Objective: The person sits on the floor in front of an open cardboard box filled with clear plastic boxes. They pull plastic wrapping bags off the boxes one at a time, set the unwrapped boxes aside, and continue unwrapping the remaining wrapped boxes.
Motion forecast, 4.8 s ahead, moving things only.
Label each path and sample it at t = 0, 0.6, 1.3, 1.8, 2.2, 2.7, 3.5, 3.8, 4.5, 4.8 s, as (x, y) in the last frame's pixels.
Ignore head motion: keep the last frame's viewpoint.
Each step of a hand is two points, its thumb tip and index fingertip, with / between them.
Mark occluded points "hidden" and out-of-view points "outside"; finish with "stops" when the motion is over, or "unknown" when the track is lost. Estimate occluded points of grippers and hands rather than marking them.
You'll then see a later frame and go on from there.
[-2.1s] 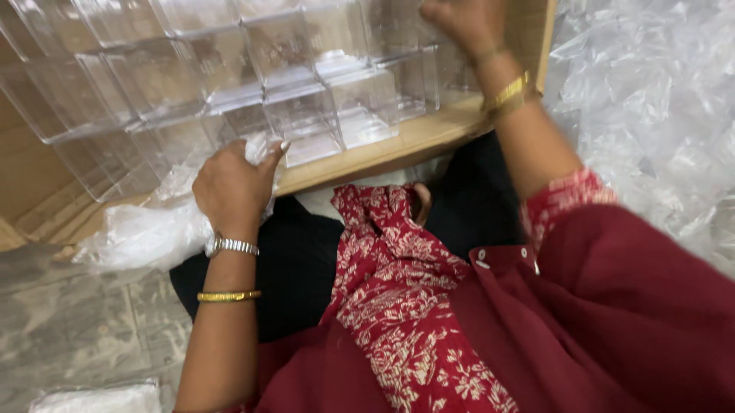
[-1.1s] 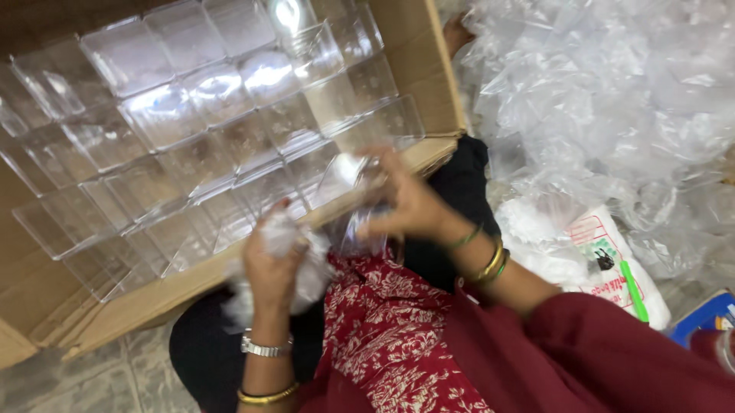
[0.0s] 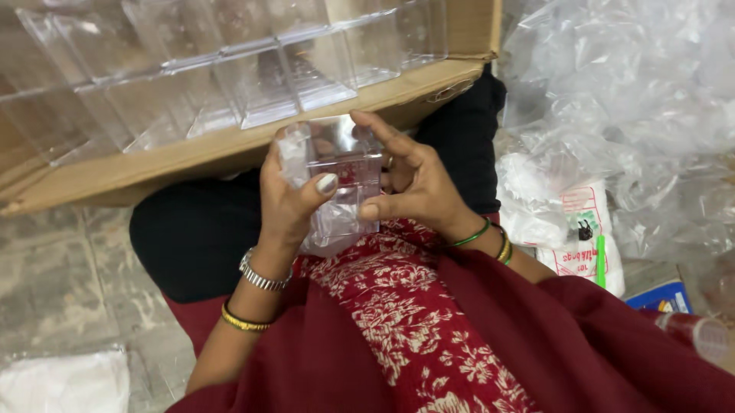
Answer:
clear plastic box: (342, 178) (337, 189) (379, 99) outside hidden hidden hidden hidden hidden hidden
bunch of crumpled plastic bags: (312, 206) (318, 206) (307, 192) (228, 164) (232, 172) (227, 164) (288, 189) (269, 168) (305, 179) (333, 208)
clear plastic bag: hidden hidden hidden hidden hidden hidden (337, 200) (329, 160) (403, 142) (416, 221)
left hand: (329, 180)/(312, 129) (321, 179)/(323, 129) (333, 146)/(318, 118) (214, 104)/(197, 73) (218, 124)/(210, 88) (204, 90)/(194, 85) (278, 134)/(283, 133) (260, 117)/(266, 108) (308, 117)/(315, 120) (351, 147)/(344, 150)
right hand: (367, 215)/(357, 115) (371, 199)/(355, 123) (383, 116)/(398, 45) outside unknown

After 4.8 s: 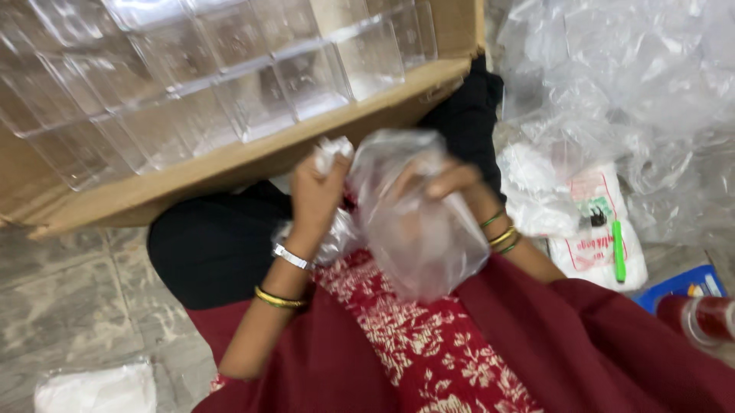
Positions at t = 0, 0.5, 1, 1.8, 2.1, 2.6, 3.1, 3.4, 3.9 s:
bunch of crumpled plastic bags: (335, 212) (327, 202) (332, 200) (271, 202) (287, 198) (302, 194) (339, 151) (348, 146) (351, 191)
clear plastic bag: (416, 218) (615, 129) hidden hidden hidden hidden hidden hidden hidden
clear plastic bag: hidden hidden hidden (291, 225) (315, 214) (325, 214) (359, 57) (365, 65) (401, 140)
left hand: (349, 151)/(343, 155) (325, 168)/(324, 136) (341, 162)/(329, 159) (283, 158)/(276, 155) (300, 160)/(287, 153) (307, 141)/(310, 139) (330, 67)/(328, 60) (334, 68)/(317, 51) (365, 115)/(371, 119)
right hand: (440, 169)/(422, 167) (645, 127)/(656, 143) (407, 142)/(409, 135) (337, 148)/(329, 134) (343, 144)/(345, 137) (370, 120)/(363, 135) (421, 33)/(426, 18) (398, 45)/(383, 24) (427, 101)/(392, 86)

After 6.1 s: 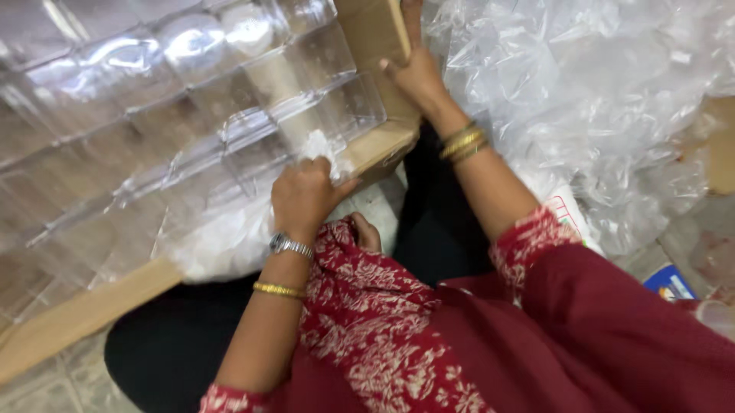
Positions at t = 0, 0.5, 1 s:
bunch of crumpled plastic bags: (235, 235) (251, 214) (251, 210)
left hand: (356, 182)/(323, 179) (358, 171)/(331, 158) (358, 165)/(331, 154)

